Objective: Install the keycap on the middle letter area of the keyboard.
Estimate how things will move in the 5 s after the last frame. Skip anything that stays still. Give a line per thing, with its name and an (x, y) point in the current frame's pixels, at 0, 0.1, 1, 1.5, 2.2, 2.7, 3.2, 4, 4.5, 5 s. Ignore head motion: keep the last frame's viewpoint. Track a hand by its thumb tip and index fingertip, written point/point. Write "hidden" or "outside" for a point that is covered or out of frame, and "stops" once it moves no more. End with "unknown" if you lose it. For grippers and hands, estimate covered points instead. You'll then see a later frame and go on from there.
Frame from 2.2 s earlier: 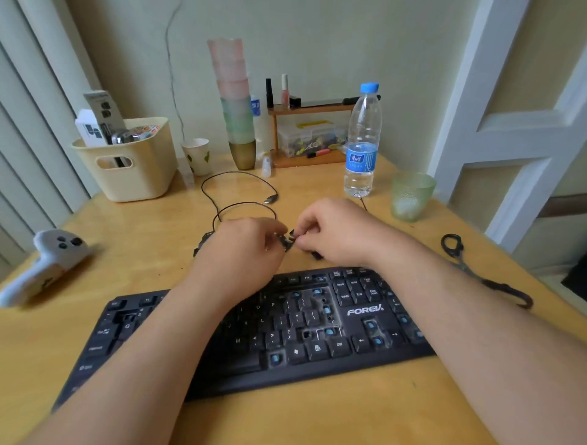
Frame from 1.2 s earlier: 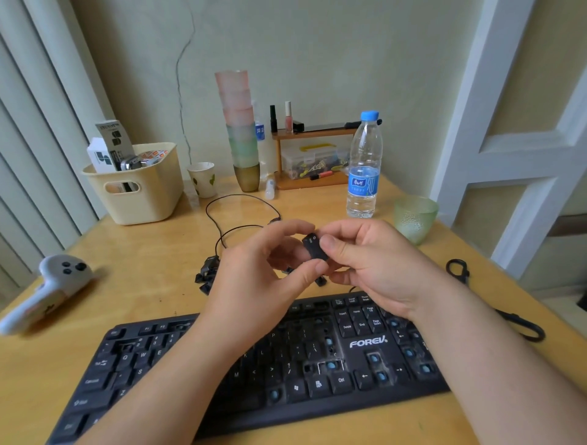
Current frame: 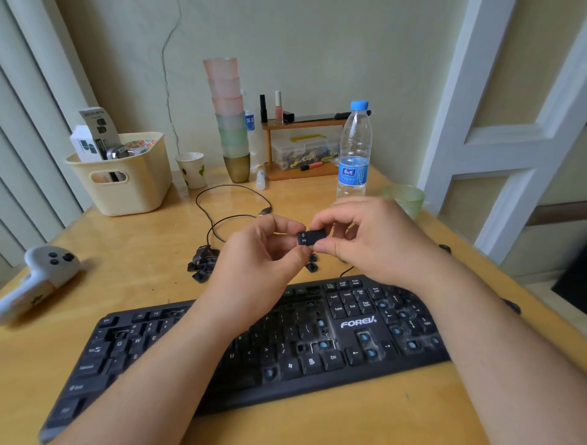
wide black keycap: (312, 237) (321, 239) (413, 340) (412, 349) (410, 344) (412, 346) (418, 349) stops
small black keycap: hidden hidden (301, 266) (301, 266) (301, 266) (301, 266) (295, 259) (284, 249) (297, 244) (301, 242)
left hand: (309, 246)/(302, 231) (317, 251)/(315, 235) (373, 336)/(400, 322) (388, 359)/(416, 337) (391, 361)/(415, 337) (392, 362)/(410, 341) (346, 324)/(364, 314) (281, 259)/(293, 243) (309, 259)/(299, 236) (307, 258)/(311, 221)
right hand: (313, 248)/(308, 235) (326, 250)/(320, 237) (417, 350)/(410, 333) (416, 348)/(416, 341) (413, 335)/(413, 329) (412, 338)/(422, 321) (371, 292)/(383, 281) (292, 246)/(290, 240) (307, 245)/(299, 230) (306, 247)/(293, 224)

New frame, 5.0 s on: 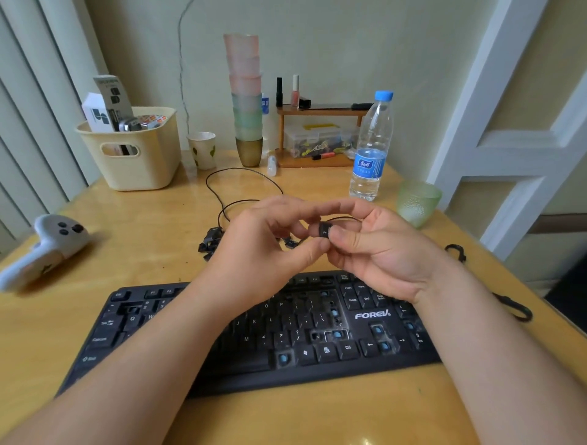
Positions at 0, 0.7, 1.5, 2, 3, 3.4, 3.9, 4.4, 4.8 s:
small black keycap: (325, 229) (321, 236) (405, 289) (394, 292) stops
left hand: (328, 246)/(337, 209) (320, 228)/(310, 216) (349, 296)/(374, 288) (372, 305)/(394, 284) (373, 309)/(402, 284) (371, 309)/(402, 286) (370, 309)/(402, 285) stops
right hand: (329, 235)/(316, 211) (320, 241)/(313, 235) (403, 300)/(402, 291) (395, 297)/(393, 287) (398, 291)/(396, 291) stops

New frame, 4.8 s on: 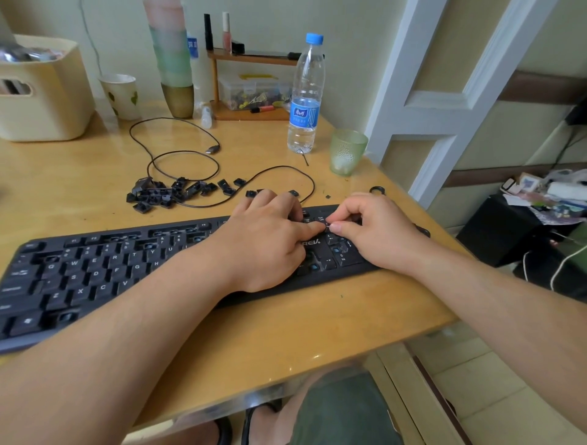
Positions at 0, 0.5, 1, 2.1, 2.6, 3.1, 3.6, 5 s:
small black keycap: hidden hidden hidden (247, 190) (240, 148) (241, 146) (244, 150) (372, 252)
left hand: (300, 237)/(326, 217) (300, 237)/(328, 218) (288, 227)/(310, 223) (202, 190)/(230, 181) (244, 161)/(236, 142) (248, 159)/(235, 135) (233, 158)/(234, 123) (315, 241)/(326, 227)
right hand: (330, 224)/(328, 225) (326, 226)/(329, 229) (322, 229)/(334, 219) (256, 187)/(241, 186) (248, 157)/(238, 135) (248, 154)/(243, 139) (249, 162)/(242, 130) (371, 260)/(363, 250)

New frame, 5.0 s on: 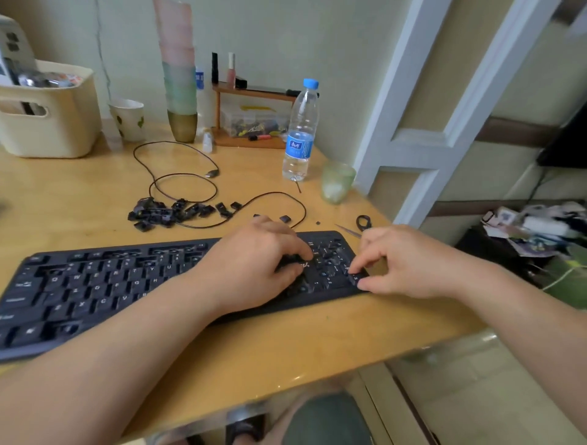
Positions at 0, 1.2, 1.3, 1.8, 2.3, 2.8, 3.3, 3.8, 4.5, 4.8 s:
small black keycap: hidden (258, 220) (258, 220) (258, 220) (258, 220) (258, 220) (258, 220) (255, 208) (251, 188) (248, 191)
left hand: (304, 264)/(315, 252) (308, 276)/(321, 262) (307, 275)/(321, 262) (308, 277)/(323, 261) (307, 278)/(323, 262) (308, 279)/(321, 264) (322, 299)/(337, 272) (242, 224)/(251, 217) (256, 199)/(245, 191) (254, 204)/(242, 189)
right hand: (355, 284)/(348, 275) (350, 268)/(350, 268) (351, 269)/(350, 270) (352, 278)/(344, 275) (355, 282)/(355, 280) (356, 266)/(361, 262) (345, 269)/(360, 264) (247, 218)/(246, 218) (258, 187)/(256, 182) (253, 190)/(243, 183)

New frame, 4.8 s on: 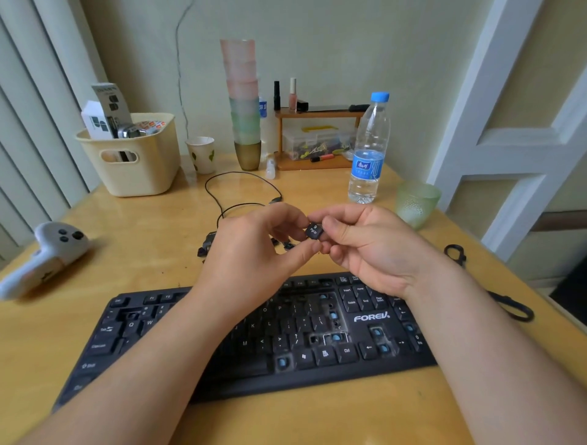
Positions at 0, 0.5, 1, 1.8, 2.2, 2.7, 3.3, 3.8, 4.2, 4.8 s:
small black keycap: (315, 230) (307, 233) (314, 236) (410, 252) (425, 288) (427, 296) (426, 297) (425, 299) (425, 299) hidden
left hand: (321, 246)/(307, 228) (318, 247)/(304, 229) (309, 244)/(313, 232) (362, 301)/(387, 267) (363, 309)/(398, 285) (366, 315)/(397, 297) (364, 317)/(399, 299) (370, 318)/(400, 305) (388, 325)/(403, 312) (275, 258)/(279, 261)
right hand: (320, 227)/(309, 221) (312, 237)/(310, 226) (314, 245)/(313, 234) (409, 258)/(397, 254) (422, 292)/(410, 287) (426, 298)/(430, 294) (430, 287)/(428, 298) (419, 297)/(431, 287) (419, 286)/(431, 277) (342, 249)/(350, 249)

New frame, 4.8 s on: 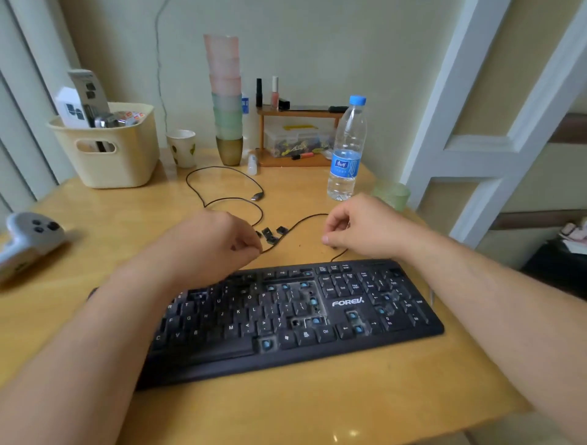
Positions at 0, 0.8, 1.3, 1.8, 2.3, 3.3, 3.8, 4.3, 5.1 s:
small black keycap: (271, 239) (261, 230) (281, 211) (305, 217) (303, 227) (308, 226) (400, 278) (392, 294) (387, 298)
left hand: (259, 248)/(263, 251) (253, 255)/(260, 256) (280, 225)/(271, 214) (312, 234)/(299, 218) (318, 244)/(304, 221) (307, 231)/(295, 226) (351, 278)/(357, 249) (361, 303)/(374, 285) (377, 310)/(389, 284)
right hand: (321, 241)/(328, 241) (269, 234)/(275, 238) (282, 214)/(283, 212) (304, 225)/(307, 218) (306, 226)/(300, 222) (310, 233)/(301, 225) (397, 288)/(394, 277) (391, 301)/(384, 288) (387, 298)/(391, 292)

